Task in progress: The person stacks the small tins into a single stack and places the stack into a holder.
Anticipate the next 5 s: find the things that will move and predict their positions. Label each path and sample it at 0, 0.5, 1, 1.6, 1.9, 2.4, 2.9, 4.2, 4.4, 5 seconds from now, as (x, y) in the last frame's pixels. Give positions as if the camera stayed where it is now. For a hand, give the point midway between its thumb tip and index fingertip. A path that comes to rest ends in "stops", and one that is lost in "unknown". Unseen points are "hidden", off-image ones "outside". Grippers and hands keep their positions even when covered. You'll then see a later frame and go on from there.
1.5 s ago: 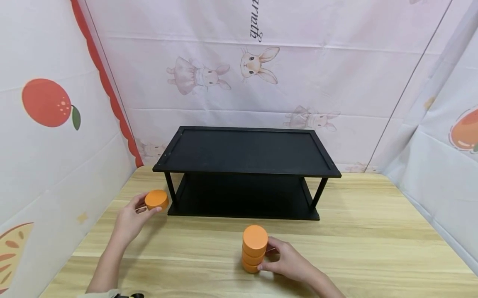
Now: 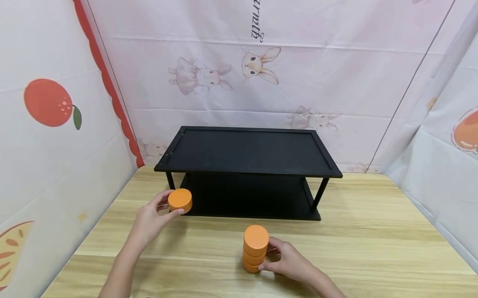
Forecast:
round orange tin: (180, 200) (188, 200) (195, 201) (202, 203) (206, 203) (211, 204) (217, 205) (234, 211) (236, 211) (243, 214)
left hand: (176, 198) (184, 198) (190, 200) (198, 201) (201, 202) (206, 204) (213, 206) (229, 210) (232, 210) (238, 213)

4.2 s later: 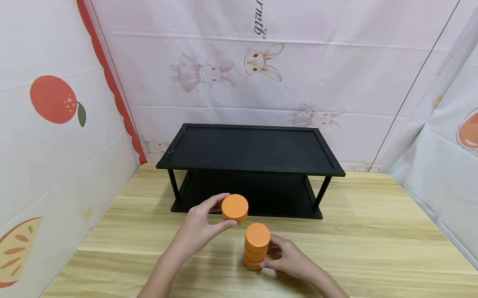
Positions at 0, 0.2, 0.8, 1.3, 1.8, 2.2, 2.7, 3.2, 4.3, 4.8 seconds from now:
round orange tin: (235, 209) (238, 209) (245, 212) (251, 216) (256, 217) (260, 223) stops
left hand: (230, 208) (233, 208) (240, 211) (247, 215) (252, 215) (256, 220) (256, 223) (256, 224) (255, 224) (253, 230)

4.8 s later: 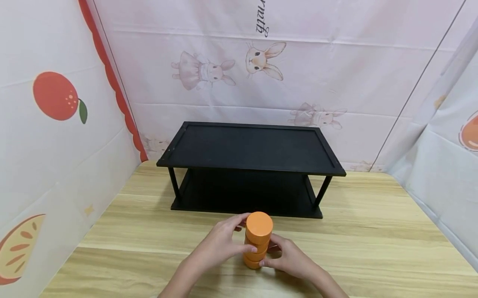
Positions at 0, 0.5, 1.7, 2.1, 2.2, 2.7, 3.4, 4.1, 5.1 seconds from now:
round orange tin: (259, 227) (259, 227) (260, 226) (260, 226) (260, 226) (260, 226) (258, 222) (259, 217) (257, 204)
stack of three orange tins: (256, 252) (256, 252) (256, 252) (256, 252) (256, 252) (256, 252) (255, 249) (255, 245) (254, 234)
left hand: (253, 231) (250, 248) (250, 253) (250, 253) (250, 252) (250, 253) (249, 250) (249, 248) (249, 236)

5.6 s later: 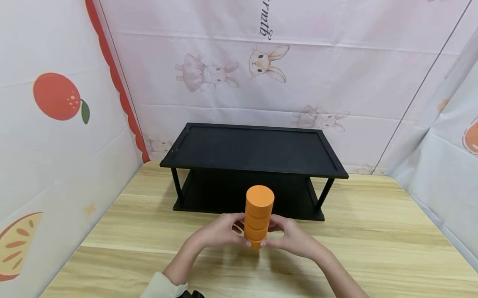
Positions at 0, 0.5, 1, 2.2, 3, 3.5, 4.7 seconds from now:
round orange tin: (260, 200) (259, 196) (260, 191) (262, 180) (259, 171) (262, 166) (260, 153)
stack of three orange tins: (256, 231) (256, 226) (257, 223) (258, 213) (257, 205) (257, 200) (256, 190)
left hand: (250, 233) (250, 229) (250, 225) (251, 217) (250, 211) (249, 205) (248, 196)
right hand: (255, 231) (256, 228) (256, 224) (258, 216) (258, 210) (258, 206) (256, 196)

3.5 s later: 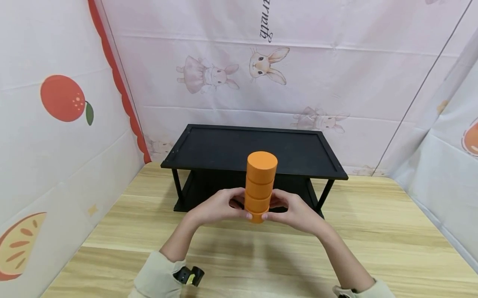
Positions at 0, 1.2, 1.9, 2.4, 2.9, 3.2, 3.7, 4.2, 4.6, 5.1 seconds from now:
round orange tin: (262, 166) (260, 154) (257, 146) (257, 142) (257, 138) (258, 134) (260, 128) (263, 124) (265, 120) (265, 116)
stack of three orange tins: (258, 201) (256, 190) (254, 183) (253, 178) (253, 174) (254, 171) (256, 165) (258, 160) (259, 157) (259, 151)
left hand: (250, 206) (248, 197) (246, 190) (246, 186) (245, 182) (246, 179) (248, 173) (250, 168) (251, 165) (252, 158)
right hand: (258, 206) (257, 197) (255, 190) (254, 186) (254, 182) (254, 180) (256, 174) (258, 169) (259, 165) (259, 159)

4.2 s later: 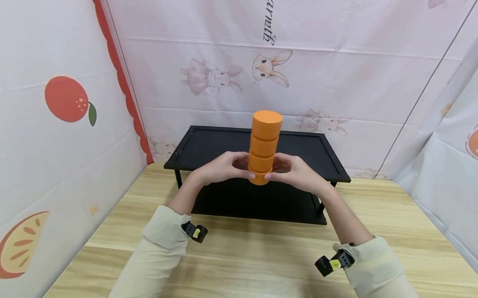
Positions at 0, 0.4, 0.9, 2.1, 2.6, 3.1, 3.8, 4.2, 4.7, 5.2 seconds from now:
round orange tin: (267, 124) (269, 121) (268, 116) (267, 109) (266, 109) (264, 110) (263, 108) stops
stack of three orange tins: (261, 161) (263, 157) (263, 152) (262, 144) (261, 143) (260, 143) (259, 140) stops
left hand: (253, 168) (254, 165) (255, 159) (255, 150) (254, 149) stops
right hand: (261, 169) (262, 165) (263, 160) (262, 150) (261, 149) (259, 149) (258, 146) stops

